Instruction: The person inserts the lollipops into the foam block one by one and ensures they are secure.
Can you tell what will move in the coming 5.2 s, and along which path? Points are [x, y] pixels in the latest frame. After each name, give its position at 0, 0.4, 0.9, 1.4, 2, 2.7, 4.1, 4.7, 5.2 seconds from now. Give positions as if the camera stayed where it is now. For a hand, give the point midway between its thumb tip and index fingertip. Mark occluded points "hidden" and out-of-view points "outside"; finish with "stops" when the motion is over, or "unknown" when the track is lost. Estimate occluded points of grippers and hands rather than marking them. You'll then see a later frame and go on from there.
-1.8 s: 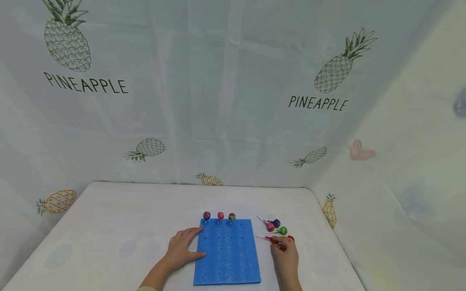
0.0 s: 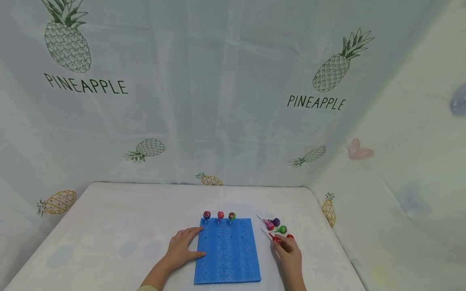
red wrapped lollipop: [277, 240] [278, 240] [268, 230] [262, 225] [257, 222] [249, 218] [243, 215] stops
right hand: [277, 243] [277, 241] [270, 232] [262, 228] [257, 226] [249, 221] [241, 219] [242, 219] [251, 222]

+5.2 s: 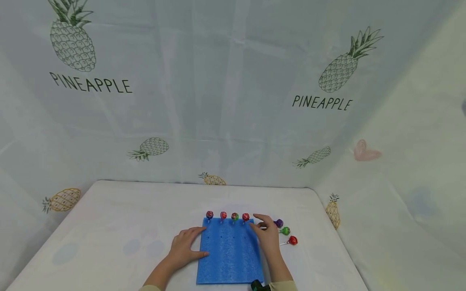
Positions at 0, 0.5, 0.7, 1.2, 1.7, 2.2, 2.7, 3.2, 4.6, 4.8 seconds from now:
green and red wrapped lollipop: [286, 230] [286, 230] [286, 230] [285, 232] [288, 230] [288, 228] [285, 231] [283, 232] [248, 229] [245, 231]
right hand: [254, 223] [270, 233] [274, 235] [283, 236] [287, 235] [287, 234] [286, 236] [283, 236] [248, 232] [245, 234]

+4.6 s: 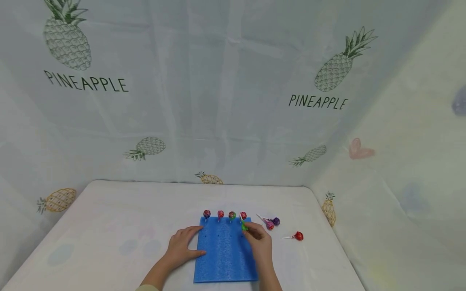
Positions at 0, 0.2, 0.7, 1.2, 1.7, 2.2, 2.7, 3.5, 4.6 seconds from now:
green and red wrapped lollipop: [245, 227] [243, 230] [234, 232] [229, 234] [230, 232] [221, 234] [219, 235] [215, 231] [208, 227]
right hand: [245, 231] [243, 232] [236, 236] [230, 238] [231, 235] [222, 236] [219, 237] [214, 233] [205, 229]

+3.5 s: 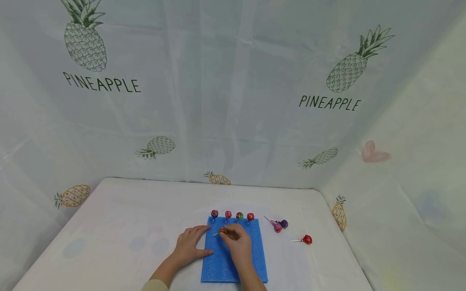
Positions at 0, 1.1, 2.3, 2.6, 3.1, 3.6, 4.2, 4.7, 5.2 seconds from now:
green and red wrapped lollipop: [223, 231] [216, 226] stops
right hand: [222, 233] [213, 229] [212, 229] [213, 230] [221, 231] [245, 227] [262, 229] [280, 235] [298, 240]

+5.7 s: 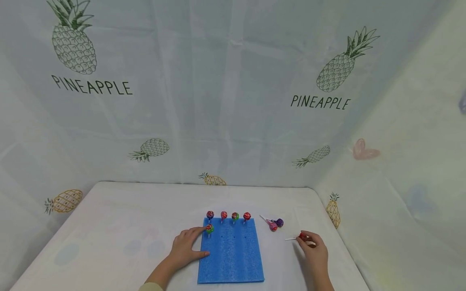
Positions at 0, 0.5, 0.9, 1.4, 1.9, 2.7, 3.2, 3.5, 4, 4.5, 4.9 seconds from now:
red wrapped lollipop: [303, 237] [303, 237] [303, 238] [302, 238] [296, 235] [273, 233] [262, 229] [254, 227] [243, 228] [238, 229] [235, 230]
right hand: [303, 239] [303, 241] [304, 242] [305, 242] [298, 240] [274, 236] [262, 232] [254, 229] [242, 231] [235, 232] [233, 232]

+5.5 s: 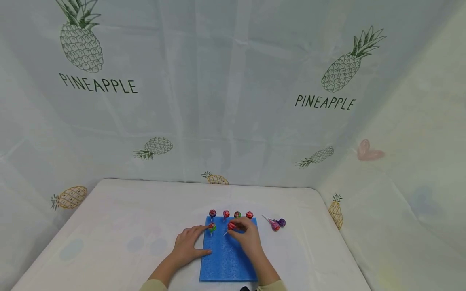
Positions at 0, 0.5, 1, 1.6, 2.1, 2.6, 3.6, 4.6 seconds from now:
right hand: [229, 229] [223, 228] [222, 229] [222, 229] [222, 229] [223, 229] [261, 233] [282, 228]

